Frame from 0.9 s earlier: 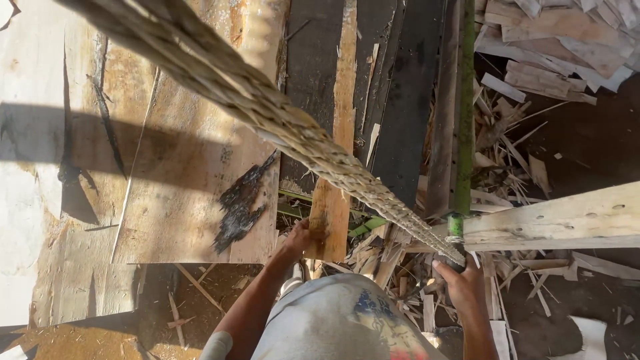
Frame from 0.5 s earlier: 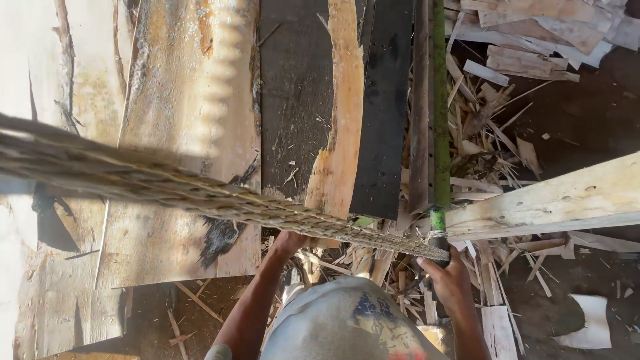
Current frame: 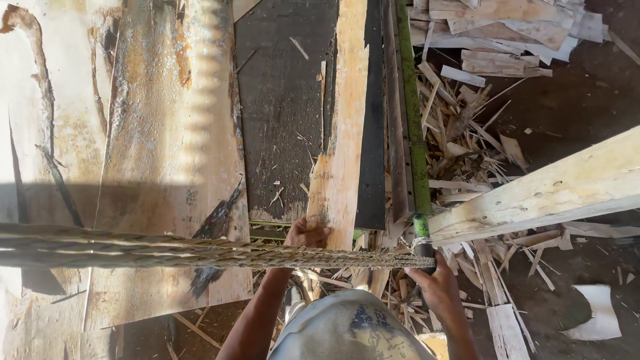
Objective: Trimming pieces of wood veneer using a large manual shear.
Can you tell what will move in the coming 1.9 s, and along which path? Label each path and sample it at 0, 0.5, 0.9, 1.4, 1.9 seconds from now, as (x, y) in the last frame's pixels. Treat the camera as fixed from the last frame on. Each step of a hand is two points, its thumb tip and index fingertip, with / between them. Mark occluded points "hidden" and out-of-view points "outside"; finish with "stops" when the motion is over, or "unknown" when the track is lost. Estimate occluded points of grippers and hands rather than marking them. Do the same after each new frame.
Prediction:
long narrow orange-brown veneer strip: (346, 128) (350, 143) (340, 144) (301, 171) (296, 196)
left hand: (330, 231)/(325, 231) (339, 236)/(335, 218) (299, 248)/(304, 232) (221, 265)/(228, 244) (185, 298)/(190, 279)
right hand: (409, 269)/(420, 256) (409, 269)/(422, 252) (411, 269)/(422, 251) (417, 271)/(424, 246) (418, 269)/(427, 246)

